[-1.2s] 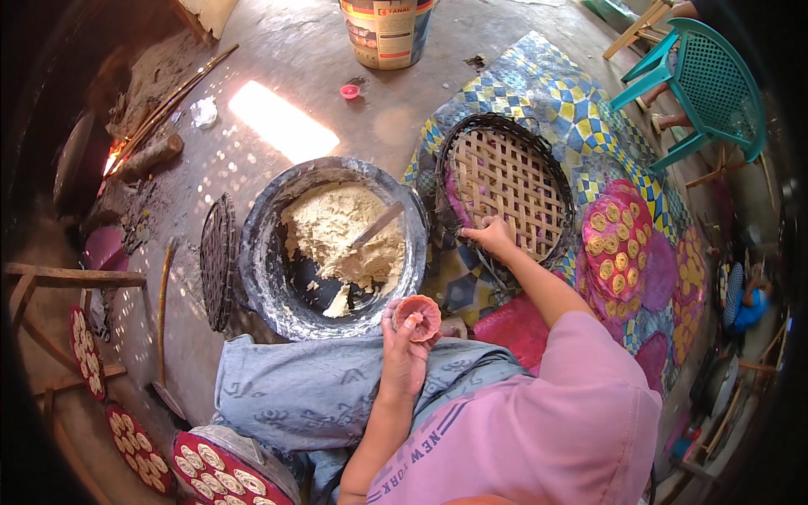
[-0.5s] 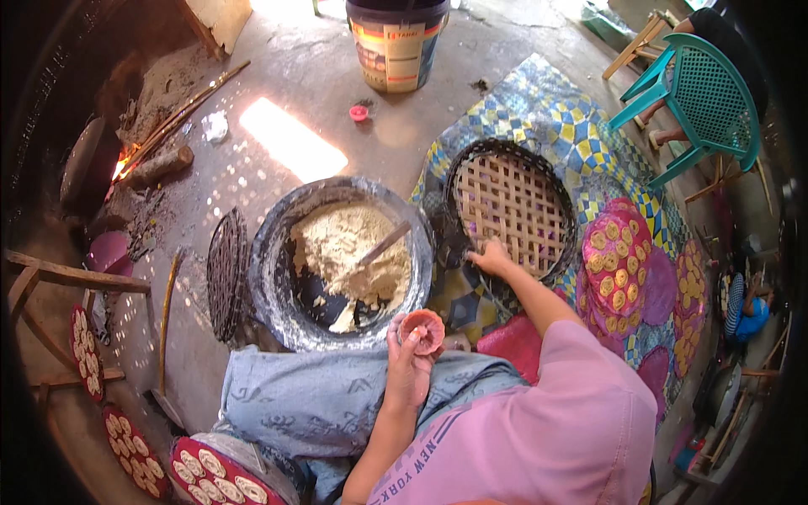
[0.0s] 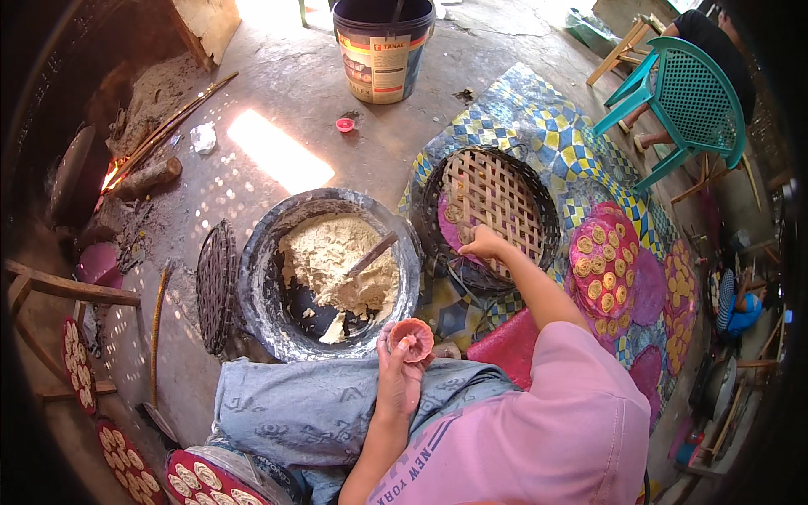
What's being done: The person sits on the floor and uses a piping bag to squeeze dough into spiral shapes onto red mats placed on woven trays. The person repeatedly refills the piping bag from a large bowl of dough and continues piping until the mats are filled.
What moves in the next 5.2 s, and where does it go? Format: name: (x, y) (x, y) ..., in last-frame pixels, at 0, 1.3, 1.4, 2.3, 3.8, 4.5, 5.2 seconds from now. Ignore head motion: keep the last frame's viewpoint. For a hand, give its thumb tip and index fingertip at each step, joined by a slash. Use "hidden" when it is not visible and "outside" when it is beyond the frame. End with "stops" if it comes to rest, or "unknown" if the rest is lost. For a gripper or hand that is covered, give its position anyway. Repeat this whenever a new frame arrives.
light bamboo lattice tray: (494, 210) (213, 275) stops
black woven basket tray: (490, 220) (490, 220) (490, 220) (490, 220) (529, 146) (123, 288) (189, 357)
stack of small colorful plastic cups: (410, 340) (414, 334) (410, 341) (411, 339) outside outside outside
pink mat with golden dough spirals: (451, 221) (451, 221) (451, 221) (488, 218) hidden hidden hidden
left hand: (403, 341)/(397, 325) (406, 337)/(394, 321) (402, 341)/(393, 323) (404, 337)/(398, 325) outside outside outside
right hand: (459, 250)/(475, 244) (311, 228)/(295, 210) (407, 192)/(408, 177) (524, 248)/(532, 252) (552, 178)/(551, 176) (178, 222)/(178, 222) (227, 313)/(214, 307)

